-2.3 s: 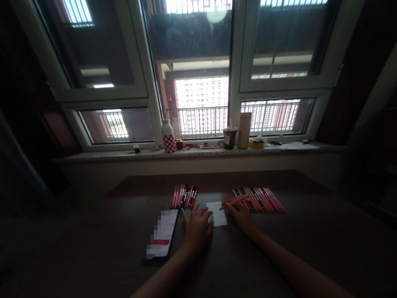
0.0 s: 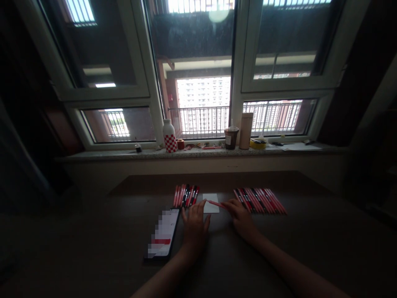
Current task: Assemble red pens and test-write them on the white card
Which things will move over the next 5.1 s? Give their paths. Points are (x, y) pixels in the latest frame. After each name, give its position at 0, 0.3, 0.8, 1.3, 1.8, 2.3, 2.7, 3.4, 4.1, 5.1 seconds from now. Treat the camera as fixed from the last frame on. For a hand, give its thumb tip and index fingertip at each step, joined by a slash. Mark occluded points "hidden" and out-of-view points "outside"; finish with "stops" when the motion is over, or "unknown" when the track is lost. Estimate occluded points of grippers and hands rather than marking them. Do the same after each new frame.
red pen: (220, 205) (215, 212) (214, 212) (214, 212) (225, 200) (231, 198) (235, 197) stops
left hand: (207, 214)/(206, 201) (207, 213)/(210, 209) (204, 212)/(207, 209) (204, 212)/(204, 204) (215, 223)/(214, 213) stops
right hand: (230, 210)/(219, 203) (228, 214)/(215, 209) (227, 214)/(219, 212) (225, 214)/(219, 210) (231, 205)/(228, 202) (236, 206)/(232, 200) (237, 205)/(235, 202) (237, 204)/(237, 201) stops

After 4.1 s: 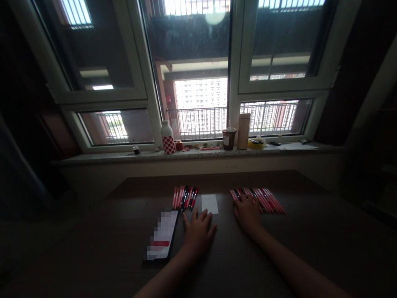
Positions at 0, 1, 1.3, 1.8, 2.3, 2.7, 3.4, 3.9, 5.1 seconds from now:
red pen with clear barrel: (194, 198) (194, 198) (194, 198) (194, 198) (196, 198) (197, 200) (198, 202) (199, 204) (212, 214)
left hand: (215, 225)/(213, 214) (215, 224)/(213, 214) (213, 224)/(212, 213) (205, 217)/(197, 206) (205, 216)/(199, 205) (205, 216)/(200, 207) (203, 216)/(202, 212) (197, 212)/(199, 212) (208, 216)/(210, 214)
right hand: (237, 206)/(235, 203) (239, 206)/(237, 202) (235, 206)/(232, 201) (221, 219)/(214, 212) (221, 219)/(215, 213) (221, 218)/(215, 211) (222, 218)/(216, 212) stops

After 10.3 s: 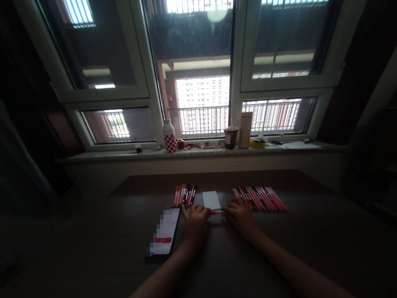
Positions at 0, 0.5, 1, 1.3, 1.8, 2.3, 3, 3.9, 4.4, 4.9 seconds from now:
right hand: (223, 212)/(221, 210) (223, 213)/(221, 211) (223, 213)/(221, 211) (223, 213)/(221, 211) (223, 213)/(220, 211) (223, 212)/(220, 211) (222, 214)/(220, 210) (224, 212)/(221, 209) (229, 208)/(225, 206) (230, 206)/(228, 204)

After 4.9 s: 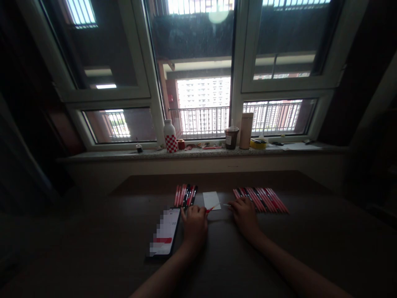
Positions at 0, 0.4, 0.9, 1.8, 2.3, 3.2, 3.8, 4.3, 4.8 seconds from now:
left hand: (205, 213)/(207, 213) (206, 214)/(205, 213) (207, 214)/(207, 211) (208, 215)/(209, 207) (214, 221)/(215, 211) (214, 221)/(217, 214) (215, 221)/(217, 214) (215, 219)/(214, 217) (209, 213)/(211, 211)
right hand: (231, 206)/(228, 205) (230, 207)/(227, 205) (230, 207)/(227, 206) (226, 211)/(222, 207) (226, 213)/(221, 209) stops

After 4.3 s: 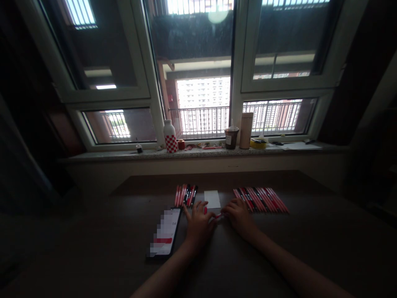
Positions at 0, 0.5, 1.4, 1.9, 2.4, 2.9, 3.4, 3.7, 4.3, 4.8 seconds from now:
left hand: (215, 219)/(215, 217) (210, 213)/(212, 211) (211, 212)/(212, 211) (209, 212)/(210, 210) (213, 217)/(211, 216) (213, 218)/(211, 216) (213, 217)/(213, 215) stops

